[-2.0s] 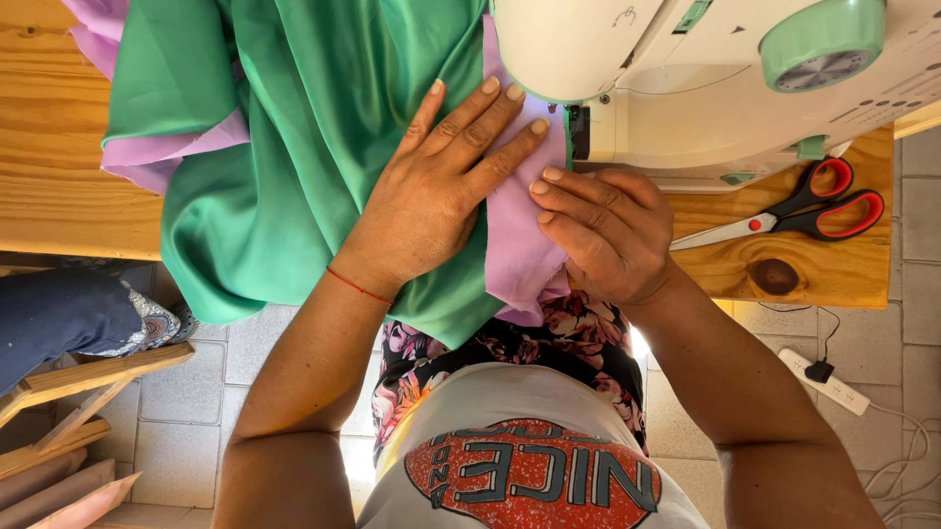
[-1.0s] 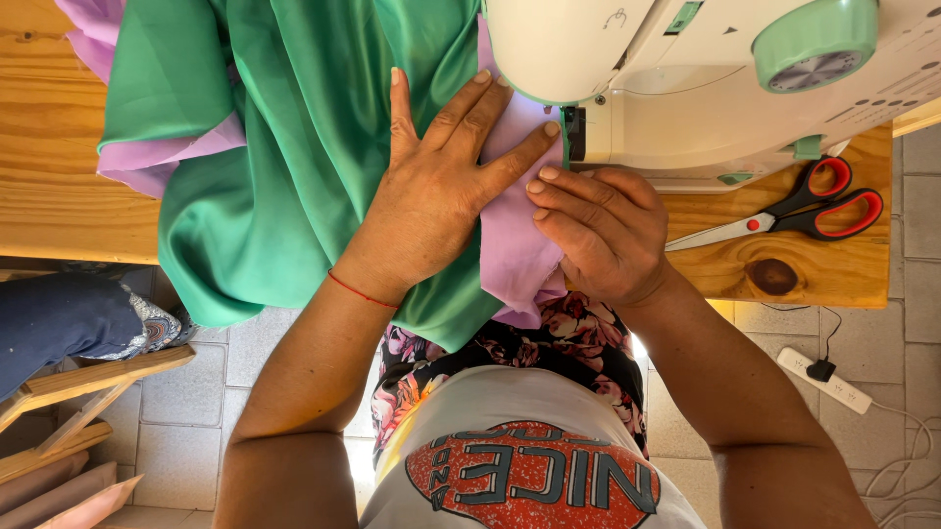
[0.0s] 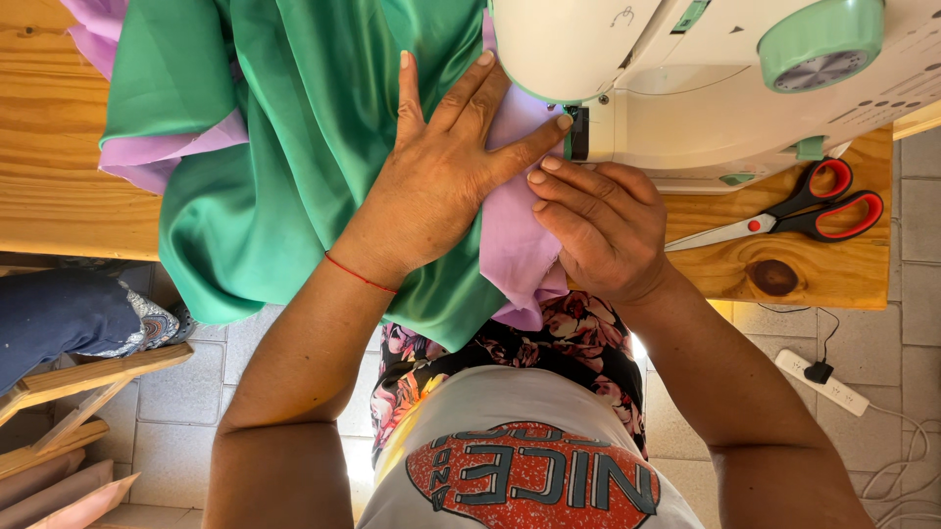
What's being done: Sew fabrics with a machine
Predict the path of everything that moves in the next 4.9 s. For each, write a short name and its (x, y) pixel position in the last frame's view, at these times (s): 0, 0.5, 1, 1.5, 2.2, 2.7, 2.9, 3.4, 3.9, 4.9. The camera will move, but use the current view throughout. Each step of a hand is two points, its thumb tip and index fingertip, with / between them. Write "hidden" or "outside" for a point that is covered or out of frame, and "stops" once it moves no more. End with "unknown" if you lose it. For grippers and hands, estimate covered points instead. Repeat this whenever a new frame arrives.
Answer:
left hand: (505, 158)/(560, 121) (503, 145)/(563, 112) (503, 237)/(550, 200) (515, 244)/(559, 216) (508, 302)/(558, 230) (510, 302)/(546, 230) (523, 288)/(534, 152) (519, 196)/(557, 129) (512, 183)/(563, 128) (519, 175)/(574, 121)
right hand: (557, 207)/(542, 213) (555, 201)/(540, 209) (581, 198)/(577, 226) (565, 208)/(586, 194) (563, 207)/(589, 180) (550, 204)/(539, 206) (570, 212)/(544, 221) (571, 218)/(544, 221) (568, 211)/(545, 220) (564, 197)/(542, 209)

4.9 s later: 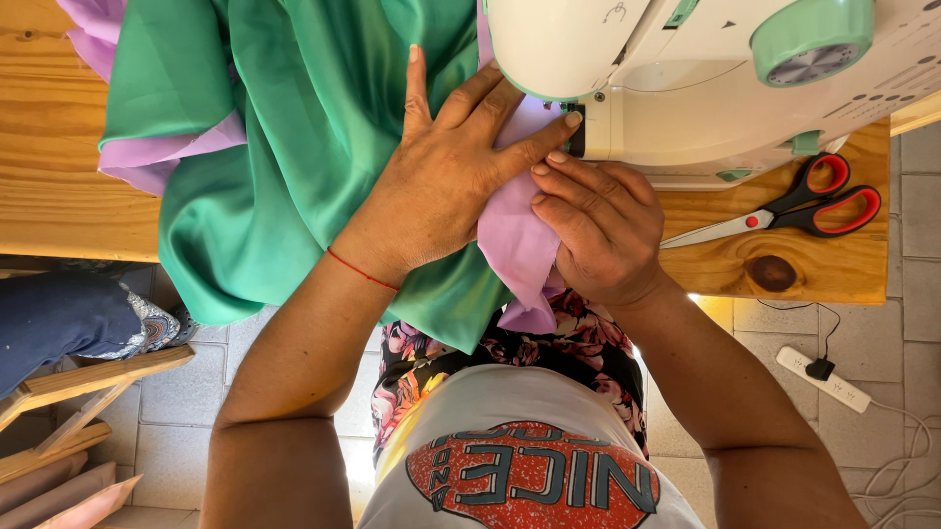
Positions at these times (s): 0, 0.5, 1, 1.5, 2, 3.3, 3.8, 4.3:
left hand: (515, 173)/(569, 120) (504, 165)/(571, 108) (515, 227)/(549, 202) (530, 250)/(541, 238) (521, 320)/(534, 264) (521, 177)/(552, 143) (513, 171)/(556, 134) (511, 161)/(556, 129)
right hand: (560, 195)/(538, 207) (566, 189)/(536, 195) (571, 188)/(587, 188) (544, 190)/(577, 177) (540, 201)/(565, 186) (543, 210)/(521, 209) (541, 204)/(522, 203) (536, 201)/(520, 202)

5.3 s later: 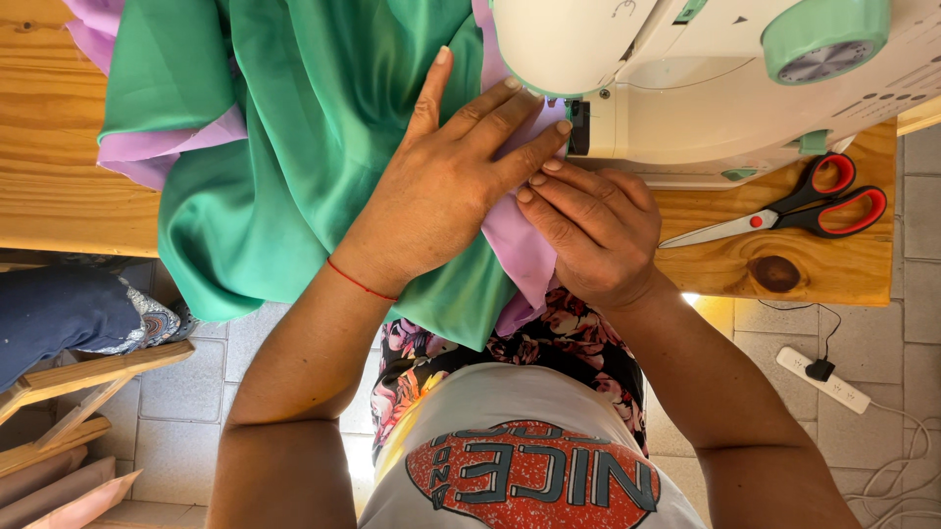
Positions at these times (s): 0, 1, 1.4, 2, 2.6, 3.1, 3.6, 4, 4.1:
left hand: (518, 165)/(563, 128) (516, 158)/(561, 110) (524, 187)/(555, 166) (531, 206)/(561, 188) (516, 252)/(551, 208) (468, 190)/(471, 100) (445, 142)/(357, 15) (526, 200)/(560, 165) (525, 205)/(558, 168)
right hand: (544, 202)/(519, 195) (545, 197)/(526, 195) (569, 203)/(544, 213) (566, 204)/(561, 218) (555, 208)/(560, 211) (559, 206)/(536, 208) (528, 208)/(522, 217) (534, 211)/(526, 222) (534, 210)/(527, 223)

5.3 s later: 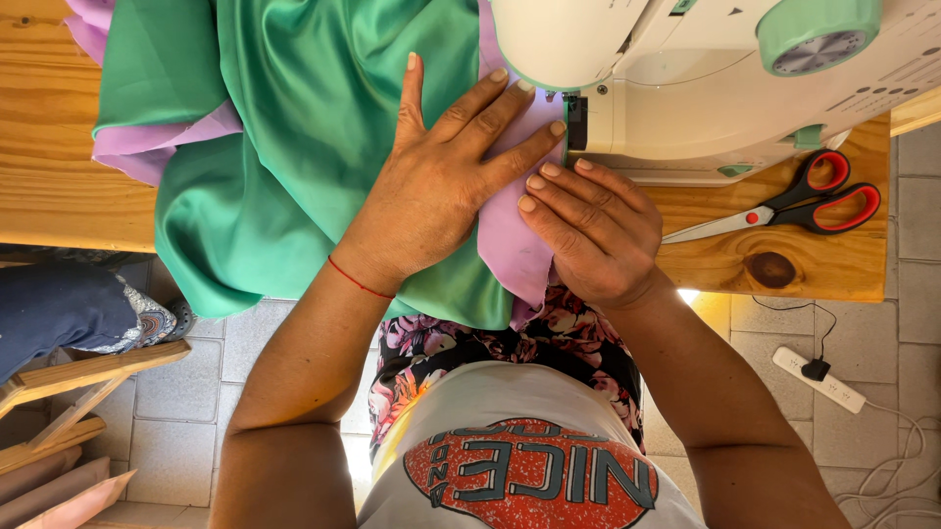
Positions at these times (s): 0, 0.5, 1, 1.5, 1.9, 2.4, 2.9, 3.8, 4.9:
left hand: (511, 167)/(553, 125) (509, 165)/(553, 118) (516, 168)/(560, 124) (517, 161)/(561, 117) (518, 156)/(559, 111) (523, 206)/(558, 177) (499, 280)/(522, 272) (496, 198)/(537, 166) (483, 175)/(536, 122)
right hand: (545, 207)/(524, 205) (545, 209)/(521, 207) (537, 205)/(521, 206) (544, 203)/(522, 204) (547, 204)/(522, 205) (560, 199)/(576, 206) (559, 208)/(595, 178) (553, 207)/(566, 197) (534, 225)/(518, 227)

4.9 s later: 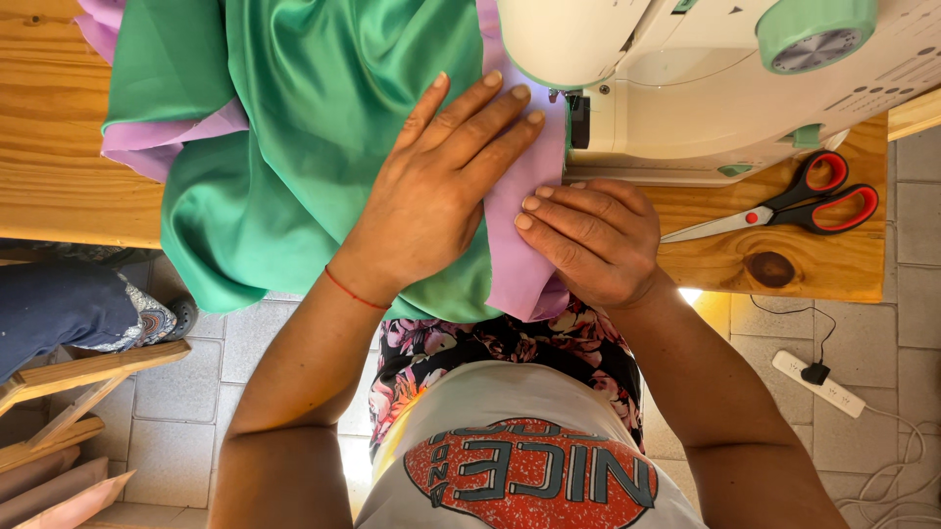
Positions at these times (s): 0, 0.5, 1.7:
left hand: (486, 171)/(538, 118) (490, 161)/(548, 117) (498, 163)/(558, 127)

